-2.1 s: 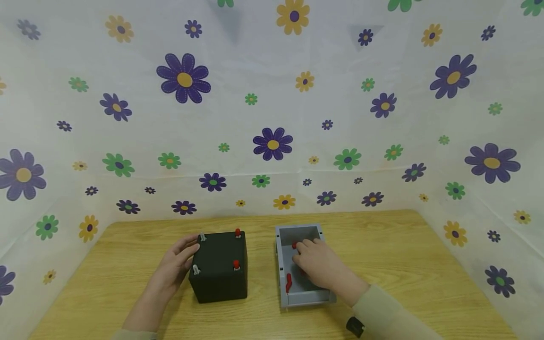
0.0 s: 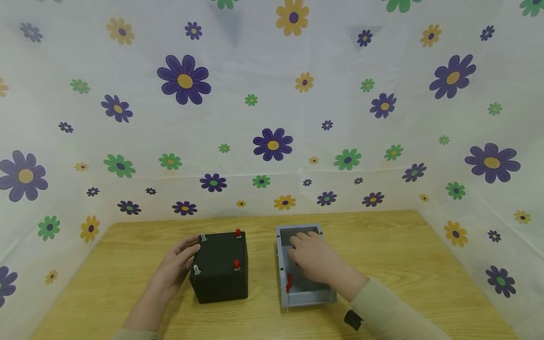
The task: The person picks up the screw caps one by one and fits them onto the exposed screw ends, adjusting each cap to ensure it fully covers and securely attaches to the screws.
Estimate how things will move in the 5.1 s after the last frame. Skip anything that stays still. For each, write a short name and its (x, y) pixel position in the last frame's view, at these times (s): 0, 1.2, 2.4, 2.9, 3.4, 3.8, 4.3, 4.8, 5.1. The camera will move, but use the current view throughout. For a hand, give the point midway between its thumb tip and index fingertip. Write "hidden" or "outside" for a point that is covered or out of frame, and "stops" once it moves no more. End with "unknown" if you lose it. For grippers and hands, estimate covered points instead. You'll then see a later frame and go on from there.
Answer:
right hand: (286, 252) (277, 246) (262, 248) (251, 246) (247, 247) (243, 247) (237, 248) (228, 252) (223, 253)

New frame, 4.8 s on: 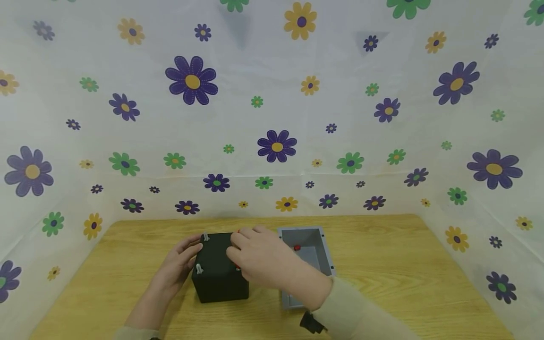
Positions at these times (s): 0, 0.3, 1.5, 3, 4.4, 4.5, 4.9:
red screw cap: hidden hidden (218, 268) (203, 270) hidden hidden hidden
right hand: (231, 252) (226, 252) (213, 253) (201, 253) (192, 255) stops

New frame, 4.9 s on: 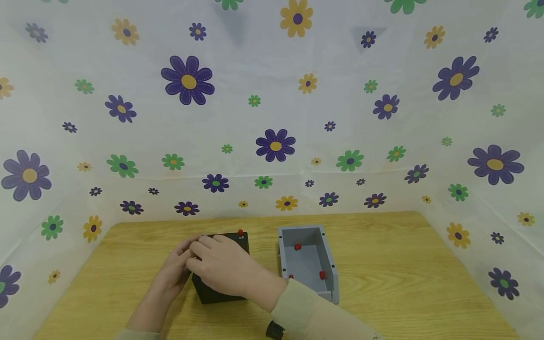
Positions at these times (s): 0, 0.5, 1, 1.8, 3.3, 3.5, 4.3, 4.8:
right hand: (192, 258) (193, 258) (195, 259) (204, 257) (226, 241) (230, 240) (250, 235) (260, 235)

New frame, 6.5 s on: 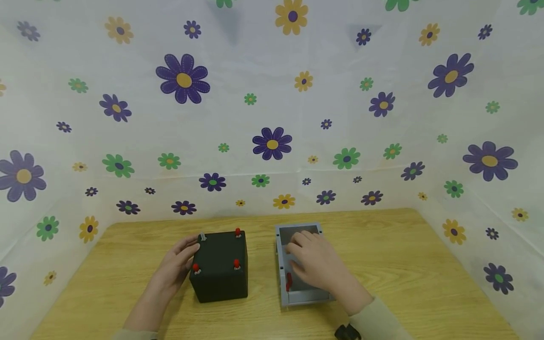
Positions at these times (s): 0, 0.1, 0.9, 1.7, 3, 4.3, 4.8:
right hand: (279, 251) (280, 252) (283, 261) stops

